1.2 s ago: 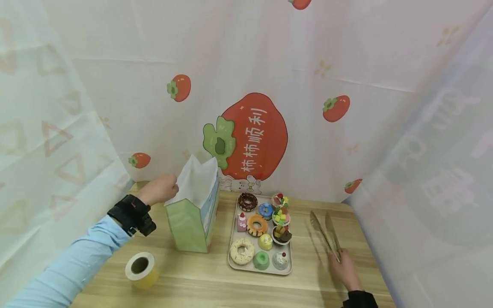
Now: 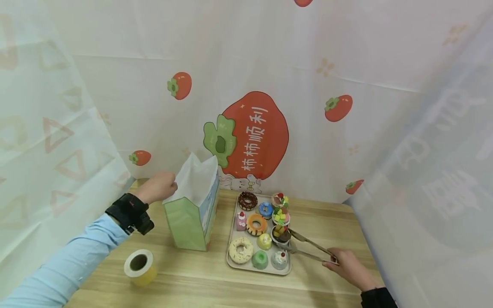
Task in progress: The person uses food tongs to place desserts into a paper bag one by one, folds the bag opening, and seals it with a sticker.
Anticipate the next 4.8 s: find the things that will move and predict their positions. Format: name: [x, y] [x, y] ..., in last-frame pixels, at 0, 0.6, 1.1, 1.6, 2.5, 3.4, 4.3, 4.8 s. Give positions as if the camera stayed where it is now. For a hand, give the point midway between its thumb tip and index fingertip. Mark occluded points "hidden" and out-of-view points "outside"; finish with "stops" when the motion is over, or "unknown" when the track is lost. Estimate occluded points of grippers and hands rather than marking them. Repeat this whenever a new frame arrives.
metal food tongs: [307, 248] [306, 246] [304, 245] [313, 246] [296, 208] [233, 179] [208, 191] [201, 197]
chocolate fruit cup dessert: [281, 234] [280, 234] [279, 233] [286, 231] [272, 185] [202, 169] [187, 197] hidden
right hand: [324, 266] [321, 261] [319, 260] [327, 263] [314, 227] [250, 189] [221, 193] [206, 198]

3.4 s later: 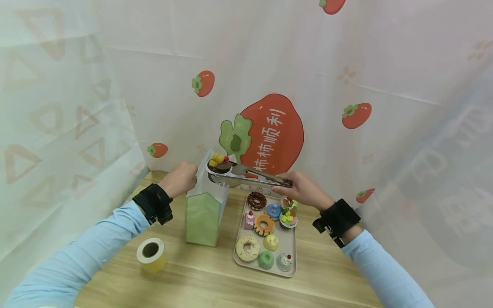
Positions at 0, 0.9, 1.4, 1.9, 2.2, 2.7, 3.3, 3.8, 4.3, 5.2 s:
metal food tongs: [250, 177] [225, 187] [218, 192] [218, 193] [218, 194] [218, 196] [266, 183] [313, 244] [313, 263] [316, 251]
chocolate fruit cup dessert: [220, 165] [203, 192] hidden hidden hidden hidden hidden hidden hidden hidden
white cupcake with cherry: [285, 262] [285, 262] [285, 262] [285, 262] [285, 262] [285, 262] [285, 262] [285, 262] [285, 262] [291, 245]
right hand: [267, 188] [238, 190] [223, 194] unknown

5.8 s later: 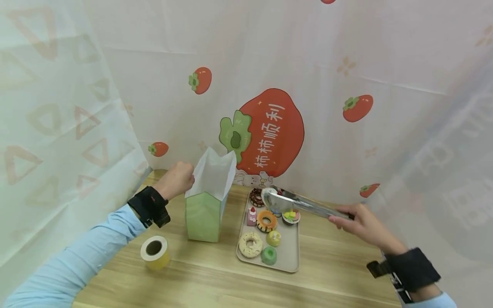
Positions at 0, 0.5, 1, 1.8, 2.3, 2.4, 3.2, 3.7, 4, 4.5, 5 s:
metal food tongs: [304, 206] [242, 176] [218, 184] [218, 187] [218, 189] [218, 186] [265, 187] [295, 247] [298, 258] stops
white cupcake with cherry: [270, 196] [214, 175] [210, 189] hidden hidden hidden hidden hidden hidden hidden hidden
right hand: [327, 221] [260, 186] [227, 184] [216, 189] [222, 188] [225, 185] [285, 203] [309, 258] [311, 269] stops

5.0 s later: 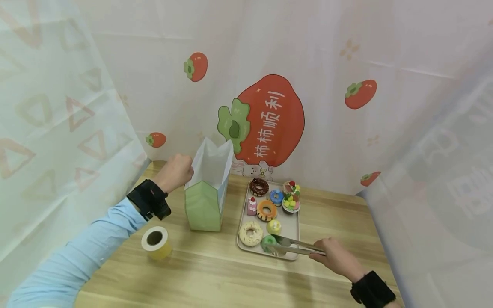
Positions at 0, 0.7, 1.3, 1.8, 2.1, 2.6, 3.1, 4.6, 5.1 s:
metal food tongs: [297, 247] [304, 240] [285, 188] [236, 164] [223, 171] [209, 179] [212, 179] [302, 228] [297, 233]
small green cake: [269, 244] [272, 232] [244, 174] [206, 165] [202, 177] hidden hidden hidden hidden
right hand: [308, 260] [322, 255] [306, 210] [255, 174] [236, 176] [215, 180] [214, 182] [314, 242] [309, 245]

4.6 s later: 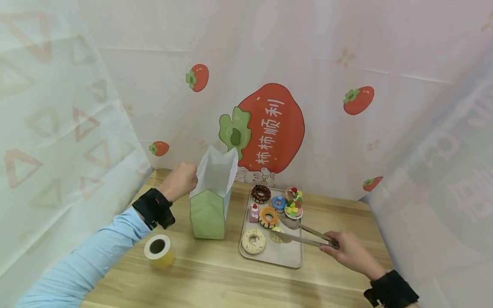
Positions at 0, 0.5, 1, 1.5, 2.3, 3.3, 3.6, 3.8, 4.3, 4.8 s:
metal food tongs: [304, 234] [300, 239] [298, 236] [309, 234] [278, 177] [220, 175] [218, 180] [219, 185] [223, 191] [226, 170]
small yellow cake: [277, 234] [277, 234] [278, 233] [281, 226] [242, 164] [212, 180] [217, 185] hidden hidden hidden
right hand: [317, 248] [312, 251] [311, 248] [323, 246] [296, 193] [229, 170] [219, 166] [216, 170] [219, 175] [236, 172]

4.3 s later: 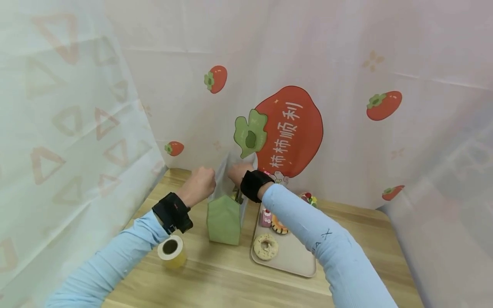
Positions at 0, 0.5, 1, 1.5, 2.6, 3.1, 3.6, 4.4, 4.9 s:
metal food tongs: [237, 195] [243, 174] [280, 172] [303, 218] [290, 257] [294, 255] [309, 239] [285, 176] [261, 175]
white frosted donut: [266, 246] [266, 246] [266, 246] [266, 246] [266, 246] [267, 243] [276, 220] [250, 163] [232, 175]
right hand: [234, 178] [253, 177] [289, 180] [319, 234] [302, 281] [306, 277] [324, 265] [305, 202] [272, 185]

